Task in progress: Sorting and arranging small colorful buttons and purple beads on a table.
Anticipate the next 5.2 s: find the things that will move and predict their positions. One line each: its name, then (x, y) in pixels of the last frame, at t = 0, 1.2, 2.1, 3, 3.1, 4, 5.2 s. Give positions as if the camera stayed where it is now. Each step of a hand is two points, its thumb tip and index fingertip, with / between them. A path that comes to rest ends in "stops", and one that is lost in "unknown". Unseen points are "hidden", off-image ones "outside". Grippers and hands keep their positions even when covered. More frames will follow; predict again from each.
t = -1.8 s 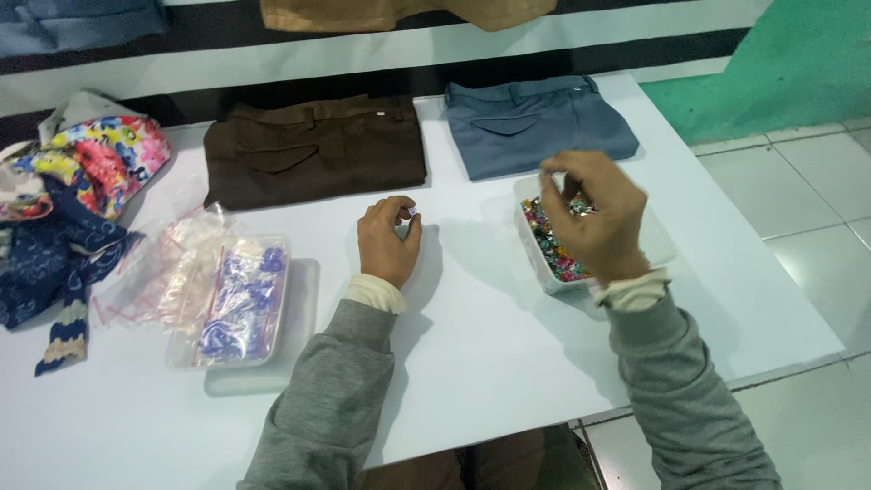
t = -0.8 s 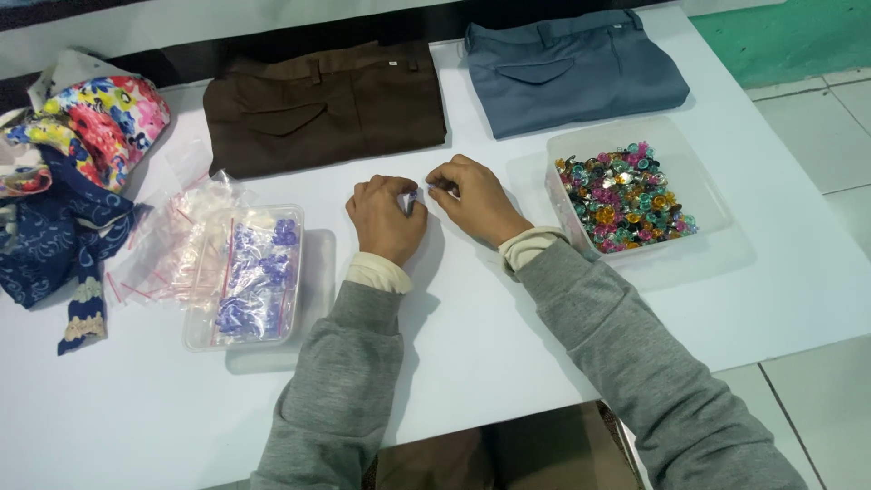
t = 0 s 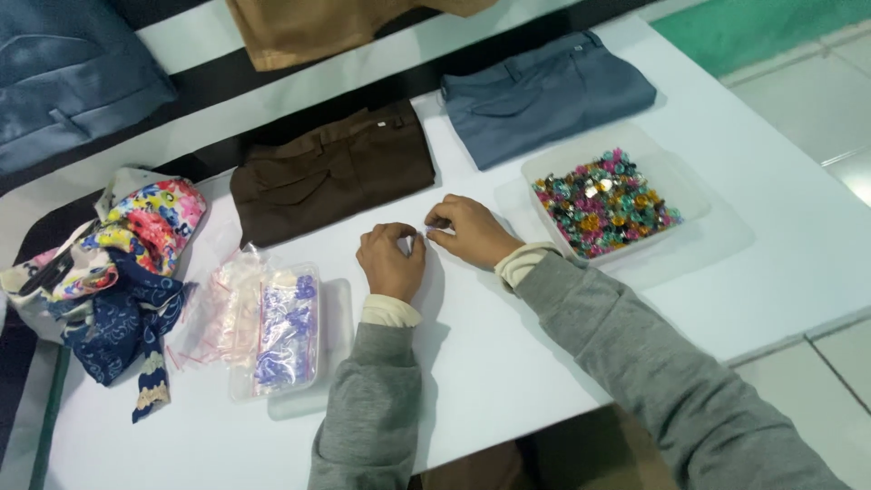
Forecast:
left hand: (419, 241)/(413, 236) (412, 222)/(407, 223) (524, 244)/(503, 208) (569, 241)/(565, 217) (570, 241)/(566, 217) (557, 236)/(553, 197) (555, 223)/(565, 206)
right hand: (429, 234)/(431, 226) (438, 242)/(433, 208) (483, 179)/(503, 209) (592, 147)/(641, 177) (585, 153)/(638, 188) (586, 146)/(618, 169) (568, 162)/(556, 189)

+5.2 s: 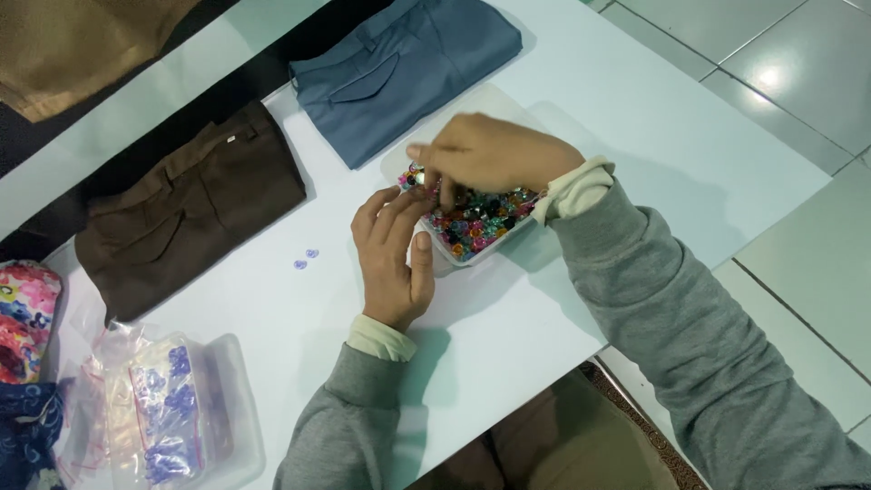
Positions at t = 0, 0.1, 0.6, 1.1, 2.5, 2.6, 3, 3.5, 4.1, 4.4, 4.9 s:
left hand: (419, 235)/(434, 205) (420, 234)/(433, 207) (419, 232)/(434, 209) (418, 230)/(432, 210) (417, 240)/(419, 193) (428, 225)/(431, 200) (444, 184)/(438, 195) (458, 201)/(456, 182) (422, 187)/(434, 162) (476, 253)/(425, 144) (423, 177)/(422, 152)
right hand: (421, 156)/(425, 185) (404, 176)/(441, 207) (413, 125)/(454, 172) (430, 119)/(490, 151) (422, 107)/(488, 134) (430, 105)/(494, 141) (443, 103)/(488, 150) (464, 163)/(488, 185) (441, 139)/(455, 164) (492, 241)/(459, 165) (495, 175)/(478, 148)

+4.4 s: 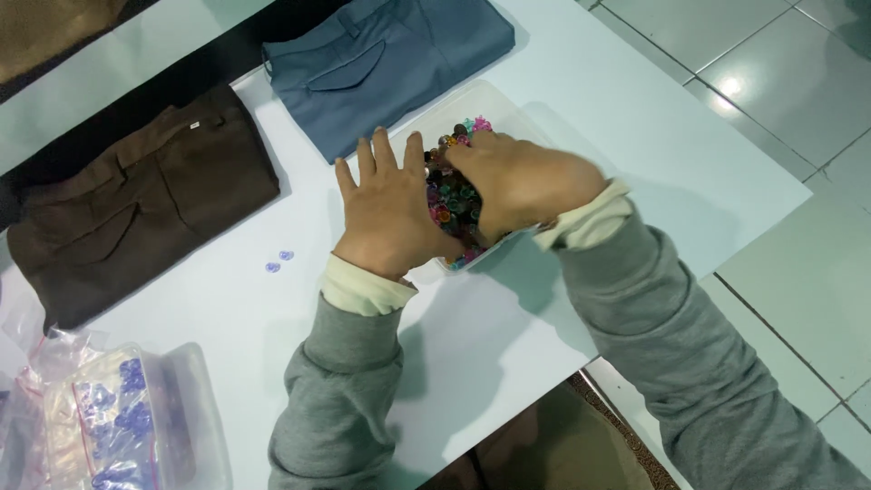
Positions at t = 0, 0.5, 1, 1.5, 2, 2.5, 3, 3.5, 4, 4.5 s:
left hand: (464, 258)/(412, 141) (408, 176)/(409, 150) (411, 164)/(407, 157) (398, 186)/(405, 188) (396, 174)/(408, 169) (405, 182)/(419, 177) (400, 186)/(410, 187) (399, 182)/(413, 189) (409, 178)/(437, 170) (414, 188)/(424, 171)
right hand: (482, 247)/(448, 166) (484, 177)/(467, 148) (467, 132)/(463, 121) (484, 158)/(467, 144) (489, 161)/(481, 159) (478, 163)/(474, 167) (472, 147)/(465, 142) (480, 156)/(471, 154) (488, 137)/(472, 150) (476, 129)/(475, 140)

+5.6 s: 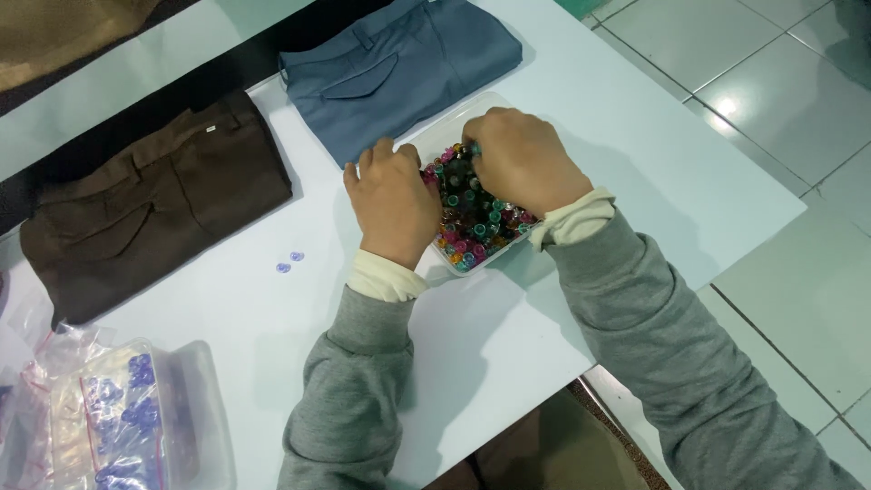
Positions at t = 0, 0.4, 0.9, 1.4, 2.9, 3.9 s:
left hand: (427, 188)/(412, 172) (455, 198)/(457, 189) (428, 193)/(430, 185) (415, 202)/(422, 194) (447, 150)/(442, 138) (427, 167)/(437, 149)
right hand: (481, 155)/(472, 147) (483, 160)/(475, 160) (486, 161)/(482, 166) (482, 181)/(482, 189) (452, 163)/(448, 153) (464, 150)/(456, 151)

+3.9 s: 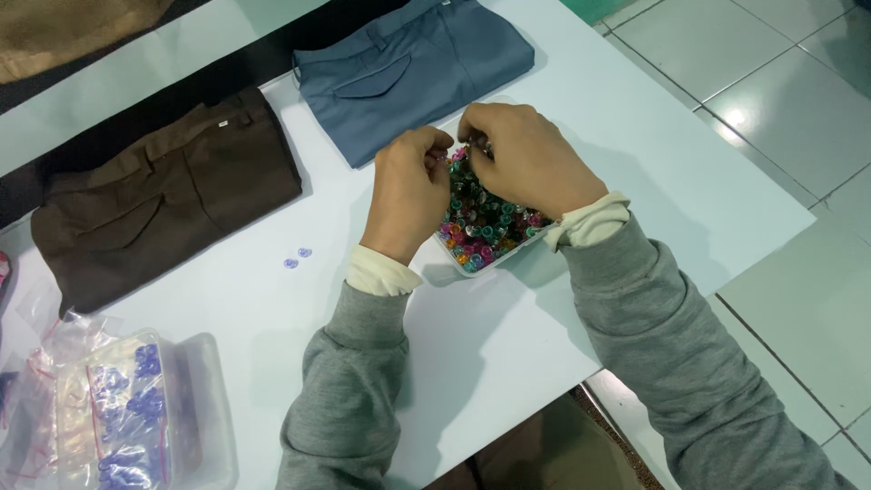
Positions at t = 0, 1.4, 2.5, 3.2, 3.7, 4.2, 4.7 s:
small purple bead: hidden (379, 221) hidden (300, 281) (294, 274) (293, 283) (298, 282)
left hand: (438, 162)/(449, 144) (384, 225)/(381, 202) (310, 284)/(294, 262) (307, 292)/(296, 268) (299, 291)/(292, 269) (281, 292)/(275, 271) (300, 294)/(297, 281)
right hand: (477, 146)/(469, 147) (488, 103)/(490, 109) (345, 342)/(340, 341) (313, 278)/(307, 267) (310, 279)/(304, 271) (315, 275)/(306, 266) (309, 280)/(303, 272)

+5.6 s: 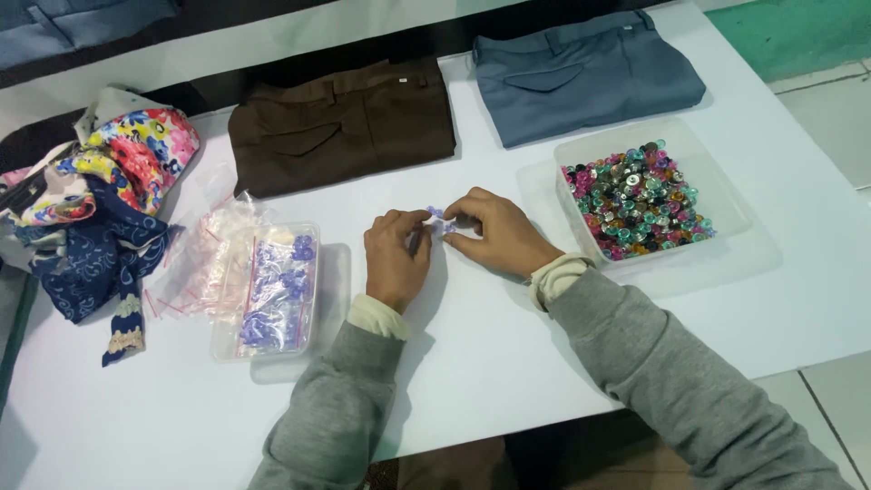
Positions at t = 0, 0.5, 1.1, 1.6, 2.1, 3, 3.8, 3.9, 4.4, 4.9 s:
left hand: (426, 231)/(430, 219) (415, 218)/(423, 202) (422, 229)/(424, 212) (428, 233)/(431, 222) (429, 233)/(431, 224) (442, 238)/(431, 230) (431, 244)/(432, 230) (431, 241)/(433, 226) (428, 242)/(433, 230) (431, 243)/(433, 233)
right hand: (447, 238)/(445, 218) (444, 212)/(441, 202) (444, 236)/(443, 213) (449, 224)/(444, 222) (454, 220)/(448, 217) (462, 229)/(455, 221) stops

